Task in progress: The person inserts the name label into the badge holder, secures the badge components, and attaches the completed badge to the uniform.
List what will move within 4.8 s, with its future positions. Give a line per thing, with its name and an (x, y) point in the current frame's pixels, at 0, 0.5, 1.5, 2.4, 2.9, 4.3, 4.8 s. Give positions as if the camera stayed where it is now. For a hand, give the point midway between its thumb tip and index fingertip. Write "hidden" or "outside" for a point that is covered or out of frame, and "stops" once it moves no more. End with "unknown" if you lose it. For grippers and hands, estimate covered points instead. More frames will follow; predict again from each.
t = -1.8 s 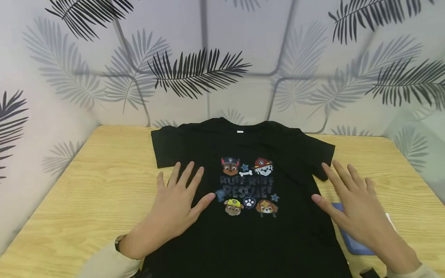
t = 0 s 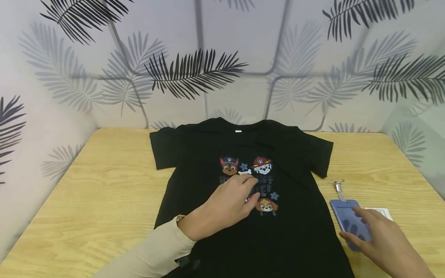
blue plastic badge holder: (350, 225) (350, 225) (352, 224) (357, 224) (358, 224) (357, 221) (357, 218)
metal badge clip with clear strap: (339, 189) (339, 189) (339, 189) (340, 190) (339, 189) (331, 188) (328, 185)
left hand: (257, 184) (277, 185) (320, 211) (338, 216) (336, 215) (334, 205) (332, 194)
right hand: (338, 216) (340, 218) (341, 220) (348, 226) (350, 227) (352, 229) (353, 223)

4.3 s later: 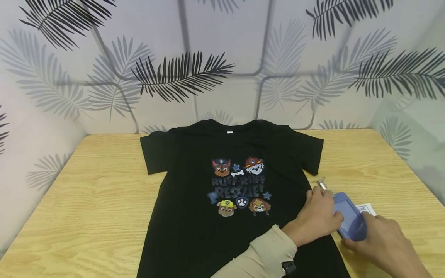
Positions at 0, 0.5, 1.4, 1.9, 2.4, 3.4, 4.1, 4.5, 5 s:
blue plastic badge holder: (348, 217) (348, 214) (330, 202) (309, 198) (292, 200) (280, 196) (263, 194) (259, 191) (265, 201)
metal badge clip with clear strap: (323, 185) (320, 182) (295, 177) (272, 180) (256, 192) (243, 199) (248, 190) (248, 192) (255, 196)
left hand: (326, 202) (324, 191) (294, 172) (271, 176) (251, 183) (239, 197) (243, 193) (249, 194) (252, 197)
right hand: (344, 225) (345, 218) (331, 204) (312, 198) (297, 199) (288, 194) (284, 189) (275, 194) (269, 197)

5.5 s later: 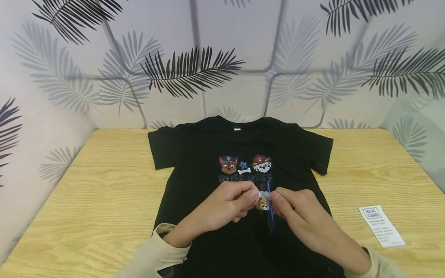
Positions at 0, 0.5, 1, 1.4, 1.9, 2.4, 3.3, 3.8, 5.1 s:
blue plastic badge holder: (270, 204) (263, 208) (269, 205) (259, 185) (266, 199) (265, 203) (261, 197) (257, 198) (257, 198)
metal badge clip with clear strap: (264, 195) (267, 200) (267, 199) (265, 192) (264, 194) (263, 197) (257, 187) (253, 188) (249, 190)
left hand: (256, 196) (261, 200) (263, 200) (258, 194) (260, 197) (259, 198) (249, 189) (241, 188) (238, 191)

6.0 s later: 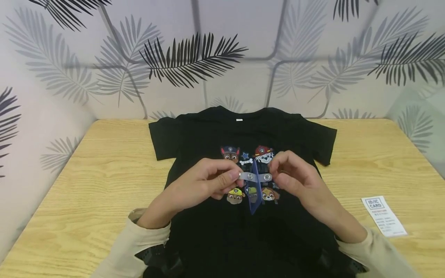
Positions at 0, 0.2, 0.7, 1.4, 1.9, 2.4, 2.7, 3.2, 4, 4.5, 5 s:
blue plastic badge holder: (255, 187) (254, 185) (254, 187) (263, 185) (277, 183) (288, 188) (290, 192) (288, 195) stops
metal badge clip with clear strap: (249, 177) (248, 176) (248, 176) (251, 176) (253, 167) (264, 174) (269, 171) (272, 177) stops
left hand: (239, 178) (238, 177) (239, 177) (245, 176) (247, 164) (260, 172) (265, 167) (268, 172) stops
right hand: (268, 171) (260, 172) (250, 181) (256, 180) (269, 178) (279, 180) (282, 183) (279, 187) stops

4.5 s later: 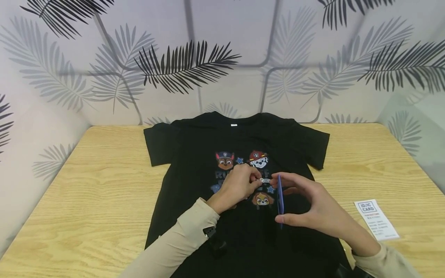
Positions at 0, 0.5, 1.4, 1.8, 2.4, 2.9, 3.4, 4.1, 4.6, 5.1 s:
blue plastic badge holder: (280, 200) (280, 199) (278, 196) (278, 195) (270, 193) (273, 186) (269, 192) (258, 183) (254, 187) (254, 190)
left hand: (259, 177) (259, 175) (260, 205) (255, 199) (252, 207) (252, 189) (248, 183) (239, 174) (235, 182) (234, 184)
right hand: (272, 190) (271, 190) (269, 186) (263, 190) (263, 188) (275, 172) (277, 171) (273, 180) (272, 182) (272, 185)

